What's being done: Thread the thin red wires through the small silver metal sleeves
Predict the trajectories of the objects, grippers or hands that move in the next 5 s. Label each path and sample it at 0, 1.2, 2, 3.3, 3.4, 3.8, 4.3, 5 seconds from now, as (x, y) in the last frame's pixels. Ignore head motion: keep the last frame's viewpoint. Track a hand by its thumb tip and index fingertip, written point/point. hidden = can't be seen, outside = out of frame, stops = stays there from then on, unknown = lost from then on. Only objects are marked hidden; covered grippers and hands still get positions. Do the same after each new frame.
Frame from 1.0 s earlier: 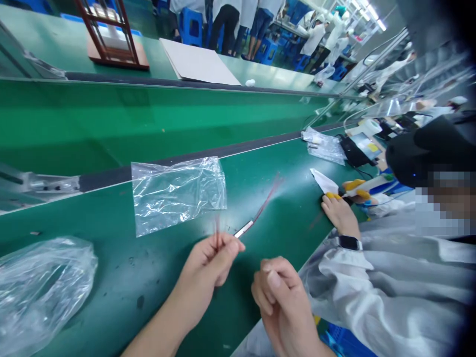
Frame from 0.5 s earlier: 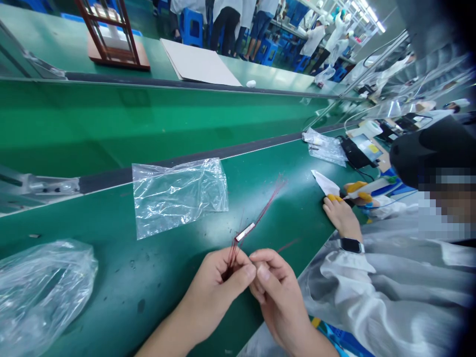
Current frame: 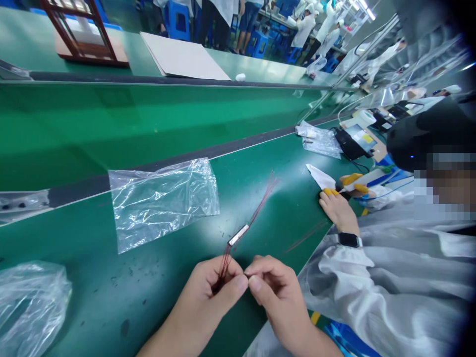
bundle of thin red wires: (222, 273) (196, 241) (189, 236) (180, 241) (180, 241) (178, 245) (150, 256) (213, 275)
single thin red wire: (297, 243) (265, 203) (265, 203) hidden hidden hidden hidden hidden
left hand: (247, 270)/(234, 294) (209, 234)/(217, 259) (201, 229)/(208, 251) (186, 230)/(194, 242) (186, 229)/(196, 242) (186, 231)/(194, 244) (147, 224)/(155, 236) (245, 268)/(245, 291)
right hand: (250, 276)/(246, 277) (252, 240)/(248, 245) (246, 241)/(240, 246) (244, 274)/(243, 273) (228, 294)/(228, 289) (215, 301)/(214, 307) (292, 338)/(294, 354) (241, 282)/(237, 290)

